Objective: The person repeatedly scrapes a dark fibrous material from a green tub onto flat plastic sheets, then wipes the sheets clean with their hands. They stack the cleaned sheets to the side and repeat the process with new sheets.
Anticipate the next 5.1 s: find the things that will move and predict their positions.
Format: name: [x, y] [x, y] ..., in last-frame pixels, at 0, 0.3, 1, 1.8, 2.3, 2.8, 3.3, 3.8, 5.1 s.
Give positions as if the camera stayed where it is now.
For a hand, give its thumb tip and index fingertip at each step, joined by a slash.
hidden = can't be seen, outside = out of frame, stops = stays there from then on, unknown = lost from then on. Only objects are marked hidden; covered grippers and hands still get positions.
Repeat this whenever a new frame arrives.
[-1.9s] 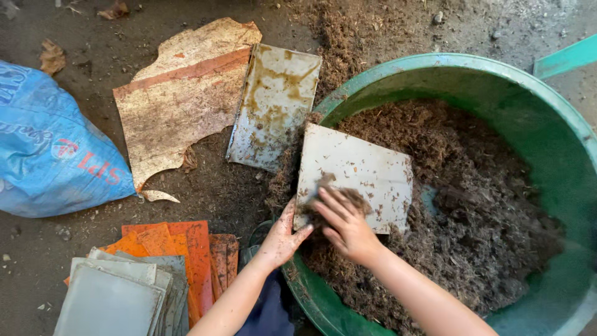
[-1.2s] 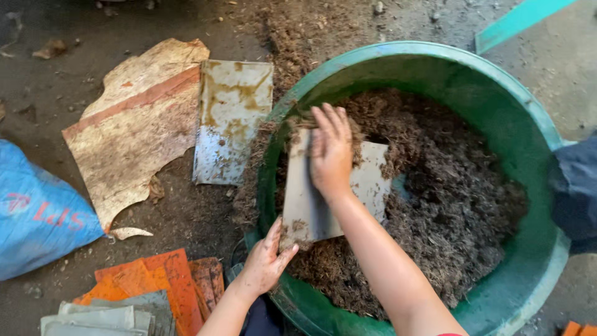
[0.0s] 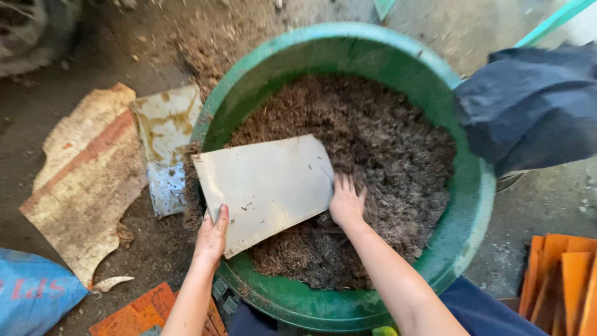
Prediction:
pale grey plastic sheet: [266, 191] [264, 170] [215, 182] [239, 211] [279, 142] [128, 282] outside outside outside
left hand: [222, 208]/[219, 202] [220, 158]/[212, 150] [143, 145]/[125, 127] [175, 149]/[185, 141] [133, 129]/[136, 102] [17, 211]/[5, 204] outside outside [179, 193]/[171, 203]
right hand: [336, 192]/[337, 168] [352, 181]/[345, 164] [353, 164]/[352, 136] [341, 139]/[337, 114] [346, 131]/[347, 102] [346, 139]/[344, 110] [327, 130]/[333, 91] [348, 166]/[346, 138] [303, 214]/[281, 192]

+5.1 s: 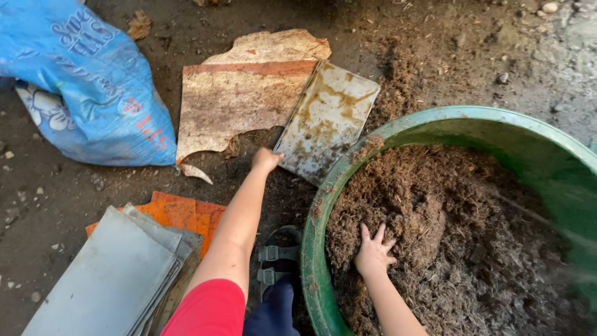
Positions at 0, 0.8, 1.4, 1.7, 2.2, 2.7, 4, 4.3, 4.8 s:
bunch of brown-stained sheets: [326, 121] [320, 109] [306, 107] [235, 67] [434, 138] [424, 125] [439, 129] [442, 132] [447, 131]
left hand: [288, 153]/[275, 154] [267, 133]/[264, 133] [248, 104]/[236, 102] [132, 27]/[117, 26] [427, 76]/[417, 70] [372, 68]/[380, 56] [431, 54]/[436, 38] [442, 52]/[432, 44] [406, 109]/[387, 76]
right hand: [367, 256]/[363, 221] [373, 260]/[361, 221] [366, 253]/[360, 223] [356, 247]/[350, 219] [354, 247]/[345, 214] [349, 242]/[344, 215] [347, 245]/[342, 216] [346, 247]/[340, 216] [340, 250]/[334, 225]

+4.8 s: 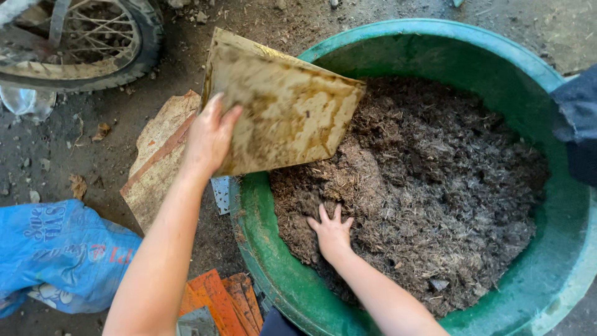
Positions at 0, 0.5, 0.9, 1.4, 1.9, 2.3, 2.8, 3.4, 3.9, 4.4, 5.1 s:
whitish plastic sheet: [280, 110] [310, 199] [346, 207] [340, 212] [338, 215] [346, 212] [335, 213] [342, 212] [353, 190] stops
bunch of brown-stained sheets: [283, 98] [267, 99] stops
handful of dark fibrous material: hidden [407, 220] [326, 215] [408, 172] [392, 145] [333, 214] [389, 154] [411, 172] [431, 189] [314, 220] [303, 225]
left hand: [241, 108]/[218, 93] [247, 216]/[248, 207] [297, 223]/[287, 217] [298, 230]/[288, 224] [303, 230]/[293, 226] [302, 228]/[292, 224] [302, 227]/[293, 226] [300, 230]/[291, 228] [307, 226]/[311, 212] [332, 244]/[315, 216] [330, 246]/[318, 224]
right hand: [326, 234]/[310, 217] [408, 231]/[394, 210] [306, 241]/[309, 205] [394, 188]/[398, 171] [378, 154]/[387, 138] [328, 229]/[327, 212] [371, 159]/[397, 130] [388, 147]/[386, 122] [432, 210]/[426, 182] [327, 243]/[303, 223] [302, 233]/[285, 219]

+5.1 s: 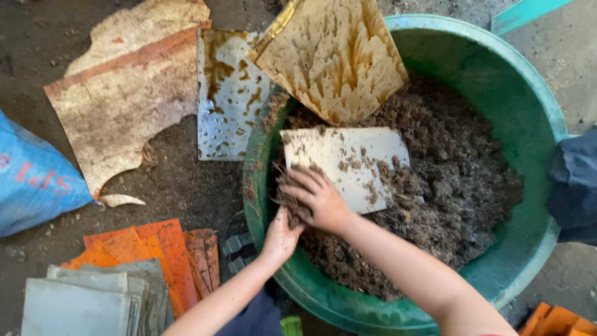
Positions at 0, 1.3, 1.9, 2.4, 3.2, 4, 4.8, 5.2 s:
whitish plastic sheet: [345, 171] [335, 176] [384, 159] [329, 177] [327, 189] [326, 181] [332, 183] [342, 184]
handful of dark fibrous material: [298, 194] hidden hidden [439, 187] [397, 145] [333, 183] [419, 172] [401, 177]
left hand: [303, 220]/[294, 196] [288, 199]/[279, 192] [276, 182]/[283, 173] [264, 189]/[260, 169] [304, 230]/[296, 202] [280, 197]/[279, 192] [272, 197]/[283, 186] [312, 219]/[309, 208]
right hand: [293, 202]/[282, 184] [407, 184]/[407, 165] [402, 206]/[415, 171] [420, 204]/[421, 175] [384, 148]/[396, 134] [327, 188]/[328, 173] [398, 180]/[412, 165] [392, 189]/[410, 164]

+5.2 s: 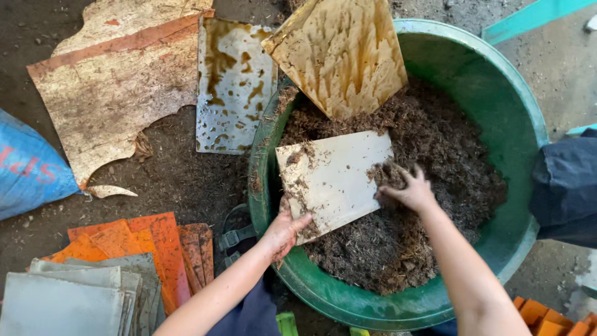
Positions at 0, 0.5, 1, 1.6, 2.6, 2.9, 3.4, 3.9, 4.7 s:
whitish plastic sheet: [336, 182] [337, 173] [351, 179] [339, 179] [340, 172] [342, 170] [333, 178] [337, 176] [346, 178]
handful of dark fibrous material: [392, 177] [326, 192] [321, 141] [410, 173] [335, 252] [340, 250] [375, 158] [316, 142] [309, 132]
left hand: [306, 216]/[302, 205] [308, 229]/[306, 202] [312, 224]/[302, 191] [307, 229]/[296, 196] [286, 193]/[289, 187] [292, 193]/[295, 187] [290, 208]/[284, 197] [294, 217]/[284, 195] [309, 230]/[300, 197]
right hand: [383, 188]/[400, 165] [326, 222]/[316, 198] [303, 141]/[303, 132] [393, 173]/[402, 160] [346, 283]/[324, 251] [354, 274]/[338, 235] [368, 177]/[371, 165] [313, 152]/[309, 136] [300, 140]/[298, 126]

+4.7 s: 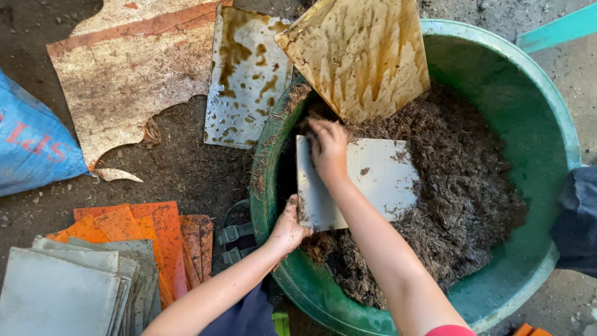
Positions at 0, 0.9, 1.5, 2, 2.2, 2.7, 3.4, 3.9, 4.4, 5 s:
whitish plastic sheet: [356, 181] [343, 186] [349, 182] [351, 183] [349, 184] [340, 186] [367, 172] [344, 201] [337, 193] [329, 192]
handful of dark fibrous material: [322, 131] [366, 138] [396, 196] [393, 194] [381, 190] [346, 178] [459, 206] [413, 201] [353, 193] [401, 172]
left hand: [313, 230]/[307, 195] [301, 232]/[298, 198] [290, 197]/[292, 198] [291, 196]/[304, 195] [305, 208]/[306, 200] [309, 218]/[299, 199] [318, 190]/[315, 173] [301, 193]/[300, 173] [277, 197]/[291, 189] [275, 195]/[278, 192]
right hand: [312, 138]/[311, 124] [360, 149]/[355, 133] [380, 189]/[401, 185] [380, 196]/[388, 176] [428, 192]/[444, 161] [331, 208]/[336, 171] [437, 212]/[442, 189] [426, 220]/[431, 189] [342, 204]/[358, 173] [381, 173]/[391, 163]

